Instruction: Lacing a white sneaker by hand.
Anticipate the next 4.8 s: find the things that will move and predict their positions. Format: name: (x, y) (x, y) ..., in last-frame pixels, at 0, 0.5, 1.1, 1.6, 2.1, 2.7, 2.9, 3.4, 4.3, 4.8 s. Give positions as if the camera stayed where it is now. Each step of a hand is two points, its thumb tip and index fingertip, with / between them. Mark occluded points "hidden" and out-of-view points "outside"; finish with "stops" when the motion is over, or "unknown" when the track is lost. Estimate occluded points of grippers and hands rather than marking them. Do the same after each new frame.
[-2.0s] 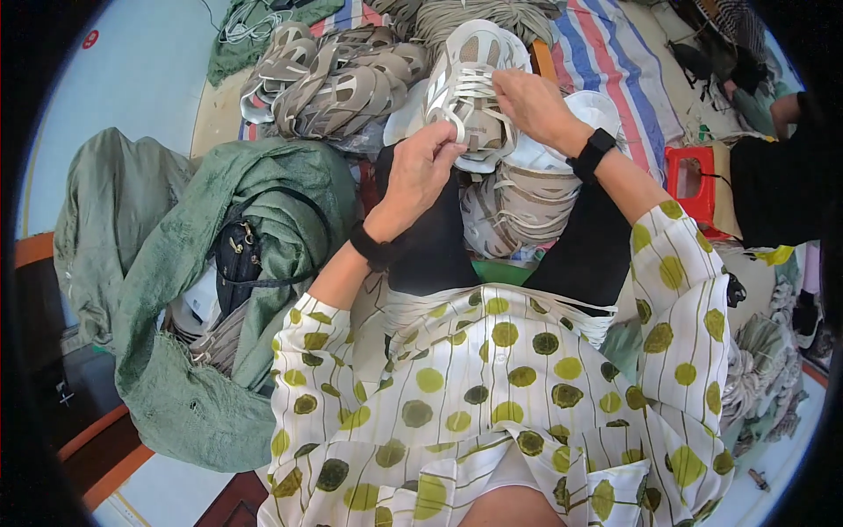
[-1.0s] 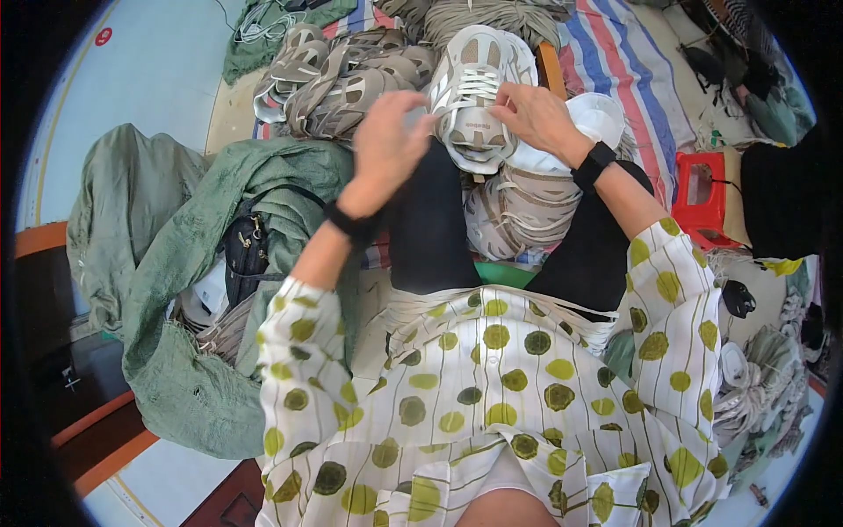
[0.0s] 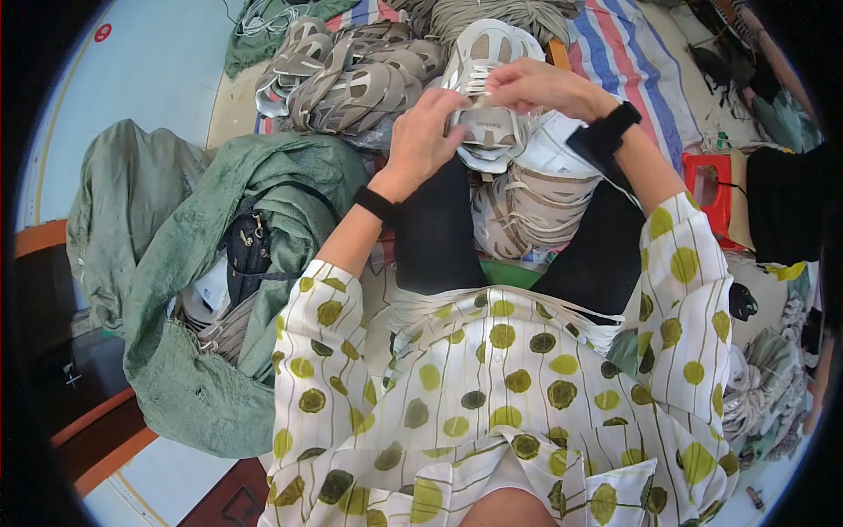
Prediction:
white shoelace: (477, 92) (488, 90) (509, 95) (501, 98) (499, 95) (497, 92) (498, 91) (477, 91) (485, 90) (469, 86)
left hand: (456, 119)/(462, 103) (477, 98)/(480, 89) (475, 97)/(482, 97) (462, 97)/(468, 94) (473, 99)/(460, 87) (357, 84)/(365, 83) (241, 87)/(248, 76) (223, 102)/(230, 91) (439, 109)/(447, 111) (441, 88)/(444, 88)
right hand: (491, 101)/(498, 105) (501, 99)/(502, 101) (606, 107)/(603, 108) (592, 182)/(586, 176) (629, 123)/(626, 118) (742, 201)/(738, 173) (768, 179)/(771, 153) (613, 66)/(602, 60) (515, 99)/(519, 92) (484, 87)/(491, 85)

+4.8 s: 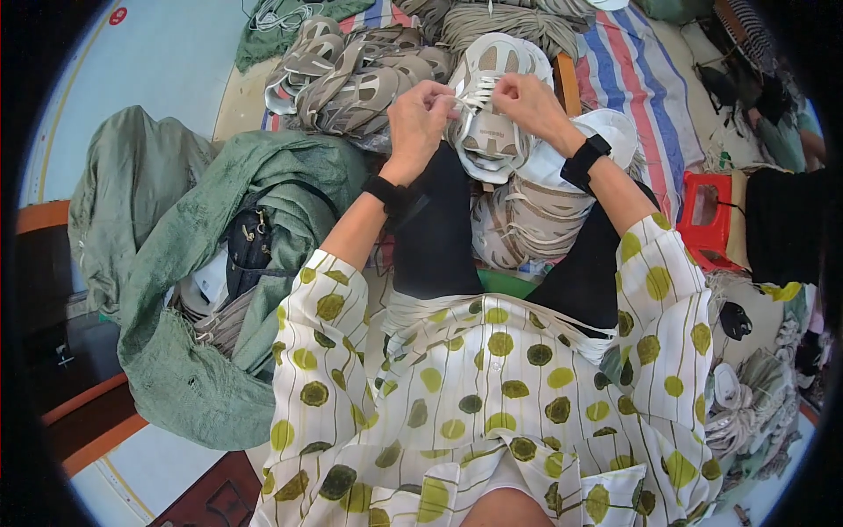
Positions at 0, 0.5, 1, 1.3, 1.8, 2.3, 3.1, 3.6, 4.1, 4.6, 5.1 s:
white shoelace: (477, 96) (468, 99) (470, 101) (477, 93) (486, 90) (495, 95) (497, 89) (494, 93) (522, 88) (502, 115) (503, 110)
white and beige sneaker upper: (491, 107) (493, 107) (493, 107) (493, 106) (495, 107) (495, 106) (500, 105) (492, 107) (509, 104) (488, 113) (502, 97)
left hand: (449, 97)/(452, 97) (450, 89)/(453, 89) (445, 106)/(447, 103) (456, 103)/(454, 97) (475, 103)/(469, 98) (462, 112)/(457, 105) (482, 124)/(491, 120) (469, 105)/(473, 99) (494, 94)/(495, 92) (466, 83)/(465, 91) (510, 176)/(511, 163)
right hand: (492, 98)/(499, 96) (475, 104)/(474, 99) (488, 107)/(495, 105) (496, 96)/(501, 98) (498, 90)/(498, 96) (520, 132)/(532, 125) (518, 115)/(516, 108) (500, 135)/(496, 132) (491, 115)/(499, 110) (757, 321)/(757, 281) (635, 212)/(624, 210)

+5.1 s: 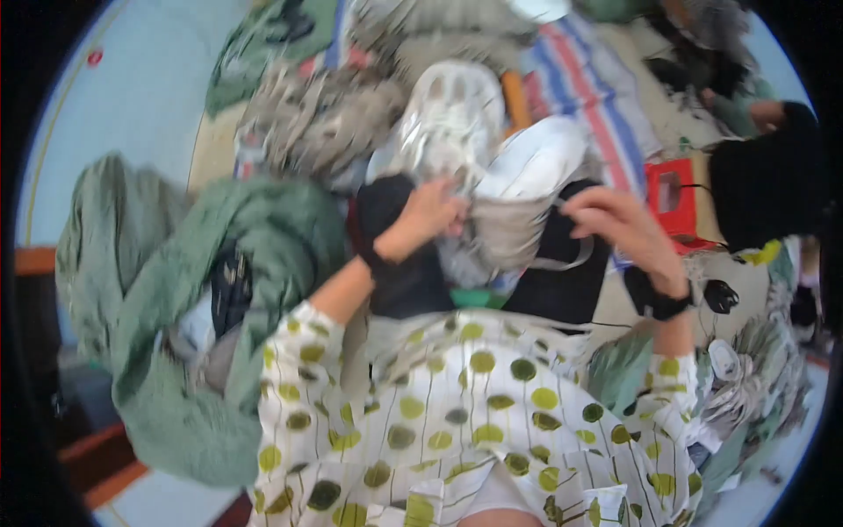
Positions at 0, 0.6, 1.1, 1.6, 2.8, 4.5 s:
white shoelace: (445, 142) (427, 145) (433, 137) (431, 144) (439, 130) (437, 135)
left hand: (461, 203)/(461, 191) (464, 204)/(472, 203) (452, 210)/(460, 207) (430, 203)/(436, 215) (420, 138)/(413, 135) (371, 146)/(379, 143)
right hand: (582, 214)/(572, 215) (445, 151)/(444, 142) (447, 151)/(448, 142) (459, 160)/(461, 152) (480, 214)/(468, 195) (509, 130)/(509, 133)

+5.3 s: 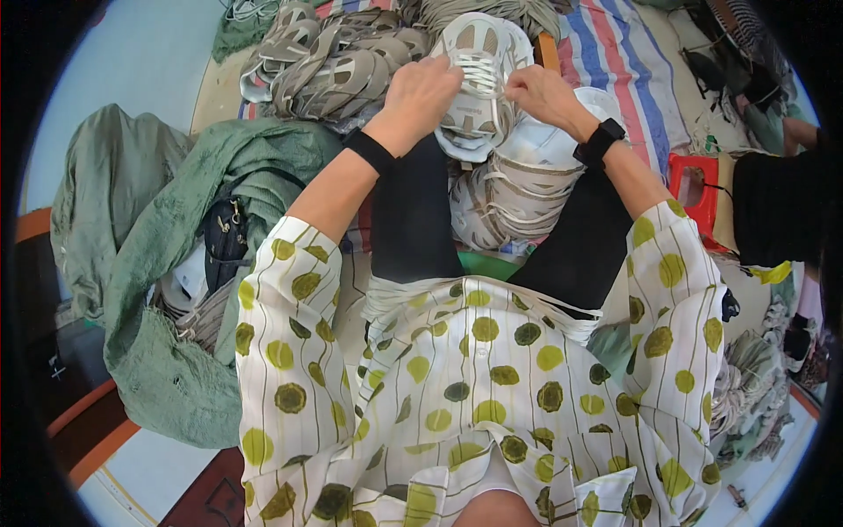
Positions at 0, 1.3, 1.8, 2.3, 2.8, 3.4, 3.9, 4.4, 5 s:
white shoelace: (478, 75) (463, 70) (485, 89) (473, 69) (465, 88) (492, 81) (479, 86) (462, 76) (465, 69)
left hand: (443, 85)/(445, 82) (432, 98)/(420, 85) (466, 118)/(469, 107) (451, 117)/(456, 111) (417, 185)/(420, 178) (466, 73)/(476, 68) (465, 92)/(454, 94) (425, 81)/(428, 75) (440, 82)/(446, 73)
right hand: (513, 90)/(518, 92) (466, 101)/(487, 87) (515, 119)/(515, 114) (497, 106)/(494, 96) (480, 164)/(477, 157) (439, 146)/(433, 144) (472, 215)/(484, 214) (484, 108)/(481, 95) (446, 147)/(441, 141)

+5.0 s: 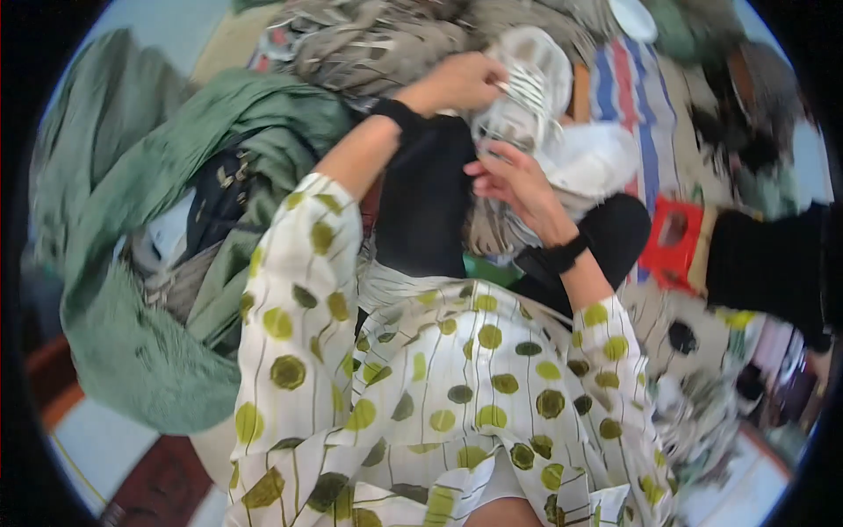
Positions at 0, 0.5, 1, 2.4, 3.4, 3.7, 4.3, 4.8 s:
white shoelace: (523, 90) (527, 108) (520, 105) (506, 146) (519, 104) (523, 106) (527, 110) (518, 110)
white and beige sneaker upper: (520, 95) (526, 113) (520, 107) (521, 101) (518, 103) (521, 107) (520, 106) (504, 102)
left hand: (495, 95)/(500, 87) (514, 102)/(505, 97) (494, 84)/(491, 72) (460, 200)/(468, 198) (485, 96)/(485, 88) (493, 92)/(491, 84) (495, 76)/(498, 71) (476, 97)/(474, 93)
right hand: (486, 159)/(478, 151) (461, 197)/(452, 213) (444, 245)/(444, 262) (555, 138)/(561, 140) (477, 163)/(476, 149) (464, 158)/(449, 158) (492, 177)/(472, 194) (509, 237)/(495, 260)

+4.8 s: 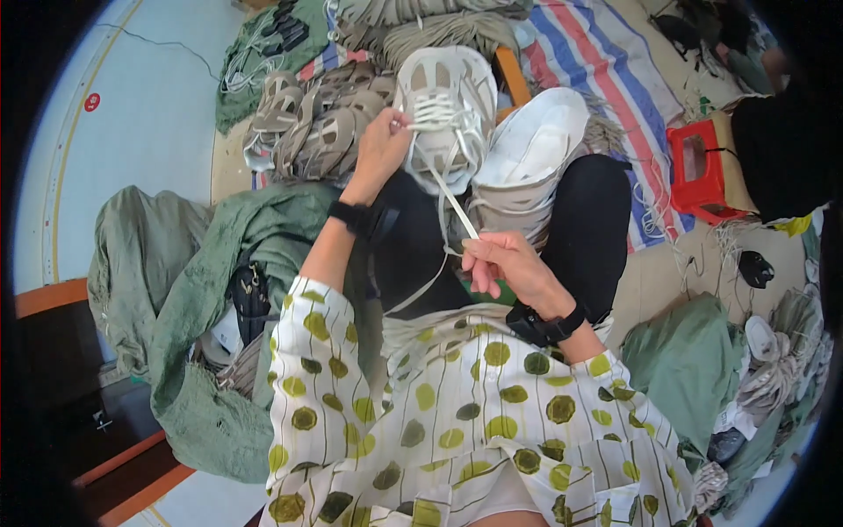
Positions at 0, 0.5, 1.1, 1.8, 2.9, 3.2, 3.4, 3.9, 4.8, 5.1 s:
white shoelace: (433, 124) (457, 147) (439, 119) (435, 121) (443, 118) (451, 105) (446, 127) (446, 112) stops
left hand: (405, 130)/(405, 126) (448, 167)/(438, 150) (346, 122)/(359, 117) (278, 178)/(287, 171) (410, 137)/(406, 133) (422, 128)/(422, 126) (408, 140)/(404, 147) (402, 134)/(401, 131) (481, 157)/(456, 122) (485, 167)/(471, 148)
right hand: (471, 243)/(470, 269) (433, 272)/(434, 282) (491, 229)/(487, 223) (634, 57)/(615, 43) (493, 110)/(503, 116) (506, 94)/(502, 96) (494, 116)/(494, 124) (531, 60)/(536, 57) (476, 123)/(481, 115) (484, 120)/(487, 111)

